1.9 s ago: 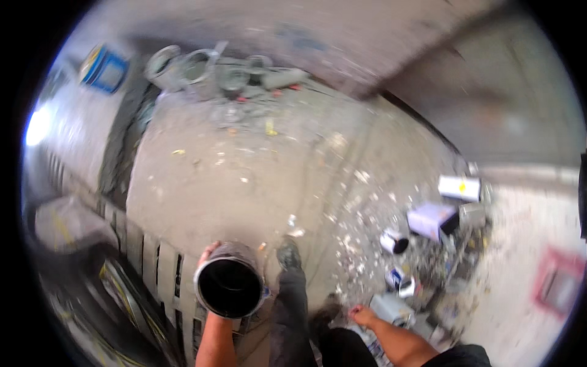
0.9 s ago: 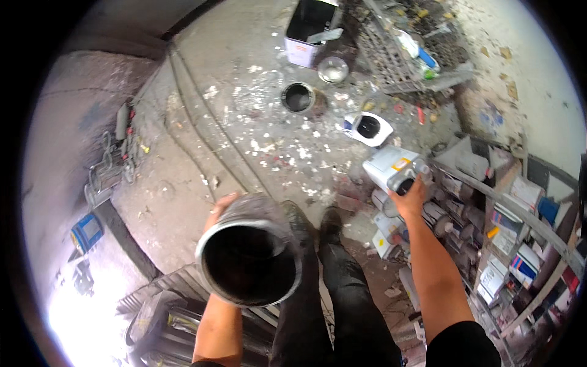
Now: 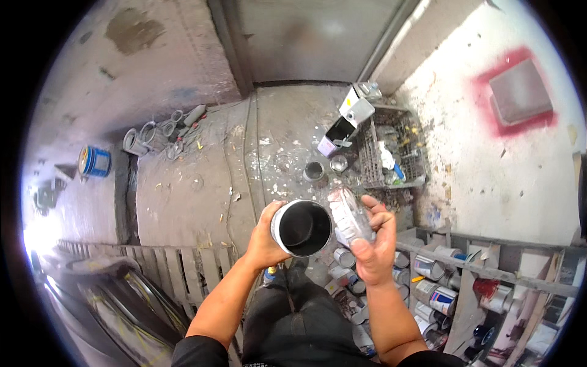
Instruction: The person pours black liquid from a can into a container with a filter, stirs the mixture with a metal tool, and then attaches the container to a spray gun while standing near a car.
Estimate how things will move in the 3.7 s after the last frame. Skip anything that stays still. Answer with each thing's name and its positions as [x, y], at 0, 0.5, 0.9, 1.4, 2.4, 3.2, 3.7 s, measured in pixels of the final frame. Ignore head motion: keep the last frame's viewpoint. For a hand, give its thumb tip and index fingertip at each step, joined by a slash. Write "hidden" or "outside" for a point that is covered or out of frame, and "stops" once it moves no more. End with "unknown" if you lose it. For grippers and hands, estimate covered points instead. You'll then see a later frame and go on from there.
spray gun with paint cup: [299, 229] [260, 273] [278, 322] [305, 341] [296, 354] outside [266, 354]
round paint cup lid: [350, 218] [254, 310] outside outside outside outside outside
left hand: [302, 248]/[281, 203] [276, 292]/[238, 252] [289, 335]/[255, 299] [311, 351]/[288, 324] [311, 363]/[290, 341] outside/[267, 357] [283, 366]/[268, 337]
right hand: [356, 243]/[372, 221] [258, 326]/[265, 275] outside outside outside outside outside

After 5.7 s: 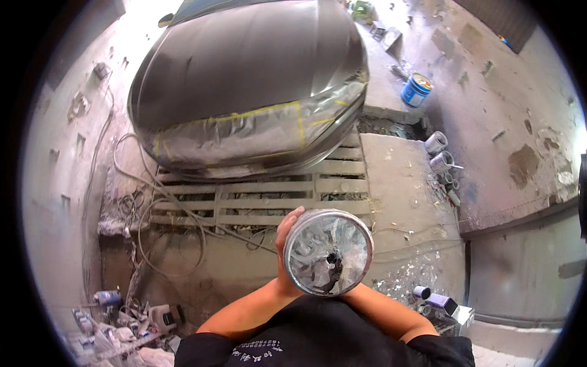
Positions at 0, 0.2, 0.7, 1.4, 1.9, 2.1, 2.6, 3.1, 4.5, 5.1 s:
spray gun with paint cup: [325, 250] [305, 258] [296, 269] [295, 269] [332, 257] [343, 247] [392, 261] [401, 316] [384, 337] [381, 338]
round paint cup lid: [328, 253] [308, 259] [299, 269] [292, 263] [314, 251] [326, 225] [402, 234] [421, 301] [400, 328] [393, 329]
left hand: [333, 257]/[294, 218] [301, 257]/[267, 225] [305, 277]/[254, 250] [309, 278]/[295, 263] [351, 274]/[343, 253] [361, 276]/[360, 245] [383, 283]/[395, 271] [388, 318]/[402, 319] [376, 344]/[395, 338] [374, 347]/[395, 339]
right hand: [308, 272]/[303, 256] [297, 279]/[289, 264] [301, 289]/[288, 276] [312, 287]/[297, 266] [338, 279]/[345, 255] [334, 278]/[355, 257] [354, 281]/[385, 287] [334, 351]/[339, 354] outside outside

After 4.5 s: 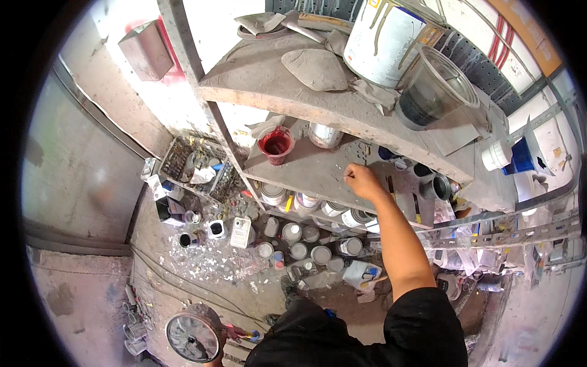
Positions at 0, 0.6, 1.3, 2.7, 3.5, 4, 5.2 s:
spray gun with paint cup: [210, 328] [214, 329] [218, 338] [206, 343] [189, 346] [186, 351] [189, 353]
round paint cup lid: [193, 338] [200, 337] [205, 349] [199, 342] [190, 344] [188, 350] [191, 351]
left hand: [220, 324]/[201, 312] [223, 323]/[201, 311] [230, 340]/[204, 328] [219, 346]/[184, 328] [202, 347]/[162, 334] [200, 351]/[160, 339] [207, 356]/[164, 341]
right hand: [346, 179]/[348, 175] [341, 172]/[340, 167] [343, 176]/[340, 170] [290, 236]/[291, 235] outside outside outside

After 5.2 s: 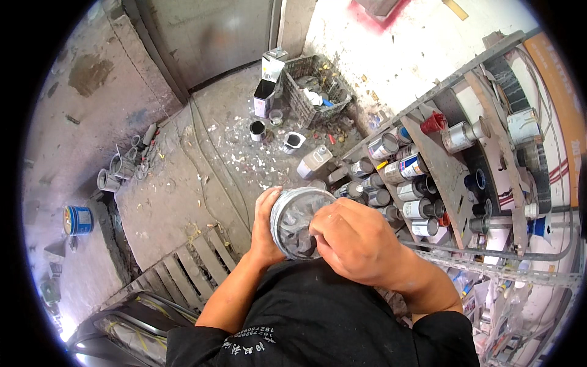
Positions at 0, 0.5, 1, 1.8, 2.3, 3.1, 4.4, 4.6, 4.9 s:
spray gun with paint cup: [295, 225] [299, 228] [300, 229] hidden hidden [303, 231] [294, 226] [283, 225] [281, 216]
round paint cup lid: [305, 223] [309, 227] [311, 228] hidden hidden [312, 230] [295, 230] [279, 224] [268, 218]
thin metal pin: hidden hidden [319, 238] [317, 237] [320, 240] [326, 242] [364, 221] hidden hidden
right hand: [323, 238]/[318, 227] [325, 242]/[319, 230] [331, 243]/[329, 237] [327, 246]/[323, 235] [327, 249]/[324, 237] [334, 246]/[338, 236] [379, 222]/[388, 213] [398, 199]/[402, 195] [432, 187]/[433, 186]

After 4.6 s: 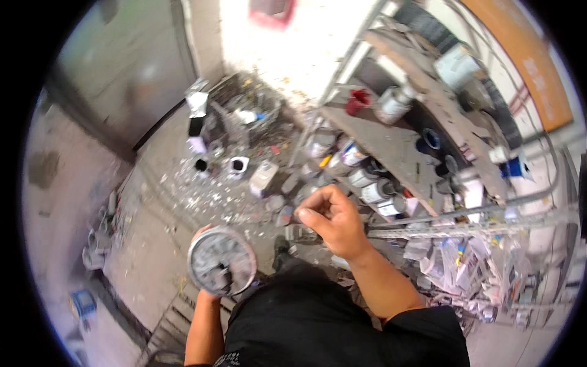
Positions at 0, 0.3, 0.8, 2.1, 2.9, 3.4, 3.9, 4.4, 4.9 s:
spray gun with paint cup: [226, 261] [225, 252] [228, 258] [184, 231] [235, 186] [233, 194] [253, 269] [260, 300] [259, 280]
round paint cup lid: [222, 262] [214, 258] [217, 266] [168, 194] [233, 147] [233, 155] [249, 263] [258, 297] [263, 276]
left hand: [237, 262]/[214, 233] [235, 260]/[216, 238] [236, 259]/[221, 243] [201, 243]/[194, 238] [229, 207]/[223, 206] [230, 215]/[224, 213] [225, 280]/[217, 264] [221, 299]/[215, 286] [214, 299]/[209, 291]
right hand: [305, 212]/[310, 206] [375, 170]/[376, 168] [388, 156]/[387, 156] [222, 267]/[225, 265] [247, 245]/[249, 246] [249, 251]/[254, 255] [262, 289]/[250, 280] [262, 307]/[247, 299] [256, 297]/[245, 289]

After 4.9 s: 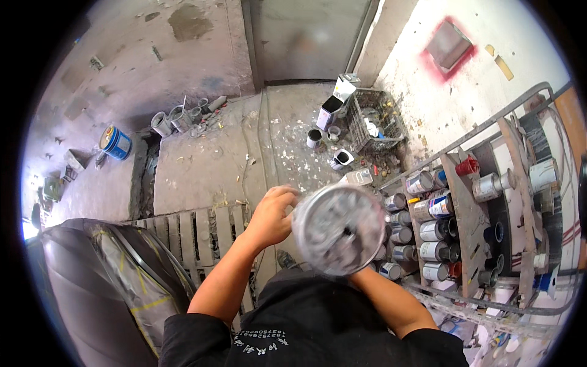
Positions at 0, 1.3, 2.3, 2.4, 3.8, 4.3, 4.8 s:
spray gun with paint cup: [334, 231] [399, 239] hidden hidden hidden hidden hidden
round paint cup lid: [341, 230] [491, 167] hidden hidden hidden hidden hidden
left hand: [300, 210]/[298, 203] [290, 327]/[300, 326] [340, 365]/[340, 365] [342, 366]/[342, 366] unknown
right hand: [319, 243]/[316, 230] [383, 301]/[344, 286] unknown

